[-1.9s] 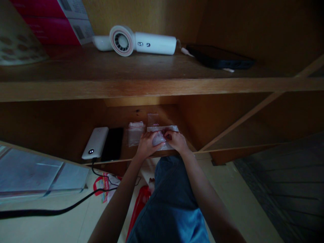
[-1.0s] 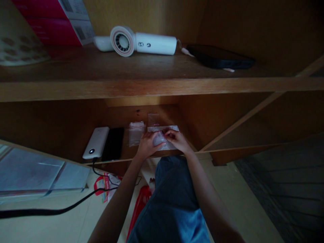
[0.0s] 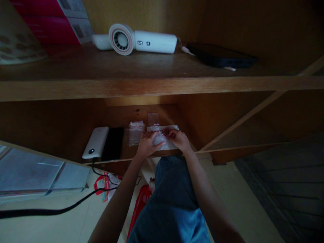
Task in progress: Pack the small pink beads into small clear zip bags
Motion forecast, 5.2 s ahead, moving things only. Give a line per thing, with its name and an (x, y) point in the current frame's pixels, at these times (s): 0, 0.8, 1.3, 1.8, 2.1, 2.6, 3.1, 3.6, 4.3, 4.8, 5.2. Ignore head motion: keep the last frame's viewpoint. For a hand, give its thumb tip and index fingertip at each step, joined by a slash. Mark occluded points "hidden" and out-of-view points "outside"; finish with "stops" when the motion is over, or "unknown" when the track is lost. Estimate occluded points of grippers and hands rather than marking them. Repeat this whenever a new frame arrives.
right hand: (168, 137)/(168, 137) (168, 138)/(167, 138) (167, 136)/(165, 137) (165, 138)/(163, 138) (165, 138)/(163, 138) (168, 136)/(166, 136) (168, 136)/(168, 136) (168, 136)/(168, 134) (167, 135)/(166, 132) (168, 131)/(166, 131) (162, 134)/(162, 140)

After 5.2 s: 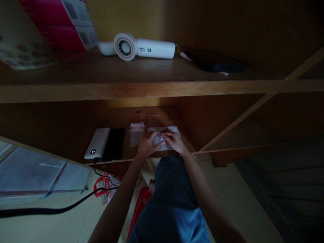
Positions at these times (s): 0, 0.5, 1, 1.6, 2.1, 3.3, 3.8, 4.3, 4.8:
small clear zip bag: (158, 138) (155, 135) (157, 141) (157, 140) (157, 141) (155, 138) (152, 136) stops
left hand: (163, 143)/(159, 133) (160, 139)/(151, 125) (152, 134)/(153, 135) (152, 135)/(152, 137) (153, 135)/(152, 137) (151, 134)/(153, 136) (149, 133)/(150, 135) (146, 132)/(147, 136) (148, 133)/(148, 136)
right hand: (162, 135)/(162, 140) (162, 135)/(161, 135) (163, 136)/(162, 130) (163, 137)/(161, 129) (162, 136)/(161, 130) (158, 134)/(163, 122) (156, 131)/(153, 134) stops

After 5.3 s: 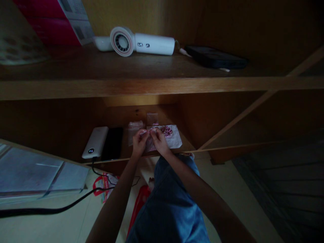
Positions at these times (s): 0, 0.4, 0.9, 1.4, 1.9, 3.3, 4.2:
small clear zip bag: (149, 138) (149, 138) (152, 137) (152, 136) (153, 136) (164, 124) (160, 115)
right hand: (152, 131)/(150, 134) (153, 131)/(151, 135) (155, 129)/(154, 133) (159, 127)/(156, 131) (157, 128)/(155, 132) (171, 117)/(168, 120) (163, 108)/(162, 110)

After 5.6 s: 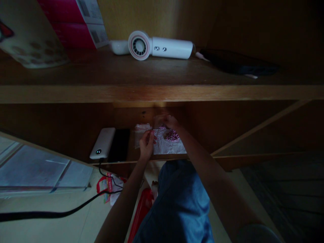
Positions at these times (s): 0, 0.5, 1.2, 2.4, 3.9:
small clear zip bag: hidden hidden hidden (142, 135) (156, 139)
left hand: (153, 133)/(155, 133) (153, 133)/(155, 133) (150, 134)/(150, 133) (143, 139)/(144, 137) (162, 145)/(153, 129)

